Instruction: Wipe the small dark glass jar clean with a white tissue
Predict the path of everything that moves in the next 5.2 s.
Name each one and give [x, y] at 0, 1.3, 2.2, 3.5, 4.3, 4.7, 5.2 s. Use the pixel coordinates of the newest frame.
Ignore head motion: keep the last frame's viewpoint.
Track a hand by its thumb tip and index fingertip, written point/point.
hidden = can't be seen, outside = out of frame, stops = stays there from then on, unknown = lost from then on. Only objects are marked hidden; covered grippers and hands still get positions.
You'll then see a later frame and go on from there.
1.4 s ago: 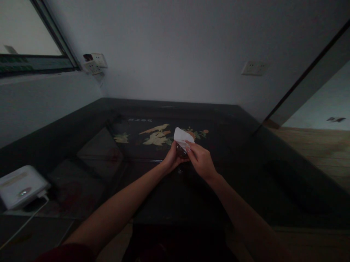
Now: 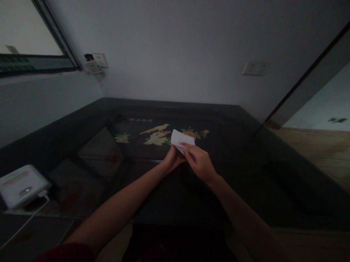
left hand: [178, 141]/[187, 143] [174, 140]/[184, 141] [174, 140]/[185, 141] [177, 141]/[187, 143] [188, 146]/[191, 146] [174, 139]/[186, 142] [177, 140]/[188, 142]
right hand: [185, 152]/[178, 148] [186, 151]/[180, 147] [187, 150]/[181, 150] [187, 150]/[183, 151] [184, 152]/[178, 149] [189, 148]/[184, 143] [189, 148]/[184, 141]

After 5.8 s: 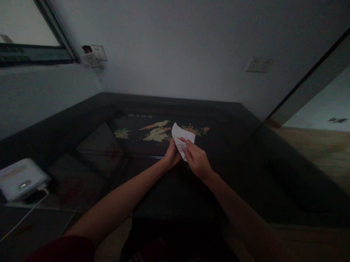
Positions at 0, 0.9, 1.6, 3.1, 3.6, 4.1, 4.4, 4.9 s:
right hand: [184, 150]/[176, 141] [188, 146]/[183, 143] [186, 147]/[182, 146] [187, 145]/[183, 146] [185, 147]/[185, 154] [184, 149]/[180, 150] [187, 146]/[183, 148] [184, 148]/[183, 154]

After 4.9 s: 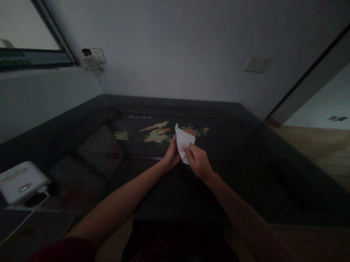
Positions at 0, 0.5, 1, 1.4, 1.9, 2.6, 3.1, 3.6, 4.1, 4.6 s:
small dark glass jar: [178, 148] [179, 144] [181, 145] [182, 144] [193, 139] [202, 138] [203, 140] [204, 141] [206, 143] [207, 145]
white tissue: [184, 142] [188, 141] [202, 132] [215, 157] [213, 161] [212, 165] [208, 164] [210, 167] stops
left hand: [177, 137]/[187, 139] [173, 137]/[185, 139] [173, 137]/[184, 139] [173, 136]/[184, 139] [195, 134]/[192, 130] [207, 143]/[203, 132] [209, 147]/[205, 134] [209, 148]/[206, 135] [211, 151]/[208, 136] [209, 155]/[208, 133]
right hand: [184, 149]/[183, 155] [188, 145]/[187, 150] [215, 129]/[209, 125] [221, 156]/[220, 152] [221, 157]/[226, 148] [227, 159]/[222, 156] [207, 173]/[207, 161] [205, 175]/[208, 164] stops

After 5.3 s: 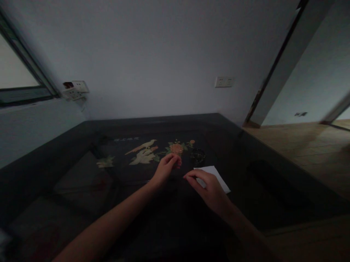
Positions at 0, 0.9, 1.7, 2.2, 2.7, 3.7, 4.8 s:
left hand: [178, 156]/[180, 161] [174, 177]/[168, 187] [174, 177]/[167, 187] [174, 176]/[168, 187] [178, 181]/[173, 194] [180, 184]/[175, 196] [180, 185]/[175, 198]
right hand: [188, 177]/[184, 180] [167, 180]/[168, 198] [166, 180]/[168, 198] [164, 184]/[167, 200] [199, 213]/[194, 211] [258, 169]/[265, 162] unknown

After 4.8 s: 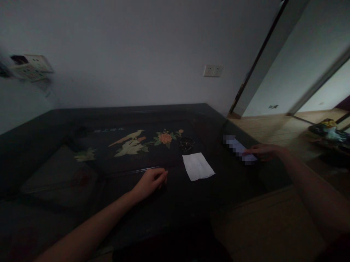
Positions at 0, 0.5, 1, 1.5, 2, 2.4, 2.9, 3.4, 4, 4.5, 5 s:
small dark glass jar: [186, 145] [186, 145] [185, 144] [174, 148] [154, 161] [142, 155] [116, 146] [117, 147] [128, 147] stops
white tissue: [197, 167] [197, 167] [197, 167] [197, 167] [197, 167] [196, 167] [136, 174] [115, 176] [126, 170] stops
left hand: [169, 172]/[164, 184] [169, 172]/[165, 184] [169, 172]/[165, 184] [166, 169]/[167, 169] [159, 166]/[155, 148] [147, 160]/[143, 144] [122, 148]/[114, 138] [122, 149]/[116, 140] [127, 146]/[122, 134] [170, 185]/[169, 190] [168, 187]/[165, 192]

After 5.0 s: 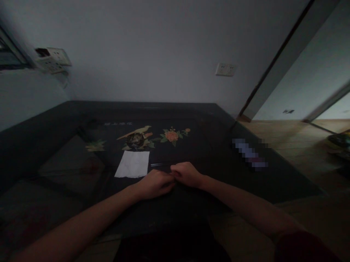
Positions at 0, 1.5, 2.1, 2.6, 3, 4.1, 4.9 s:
small dark glass jar: [135, 142] [135, 142] [135, 142] [135, 142] [135, 142] [137, 142] [163, 152]
white tissue: [133, 164] [133, 164] [133, 164] [133, 164] [133, 164] [145, 163] [182, 155]
left hand: [172, 185]/[168, 189] [172, 185]/[168, 189] [172, 185]/[169, 189] [172, 185]/[168, 189] [165, 165]/[162, 171] [142, 146]/[134, 136] [168, 157]/[159, 139]
right hand: [174, 174]/[176, 178] [174, 175]/[179, 176] [175, 175]/[179, 176] [175, 175]/[179, 176] [174, 175]/[179, 177] [150, 159]/[152, 154] [183, 149]/[185, 142]

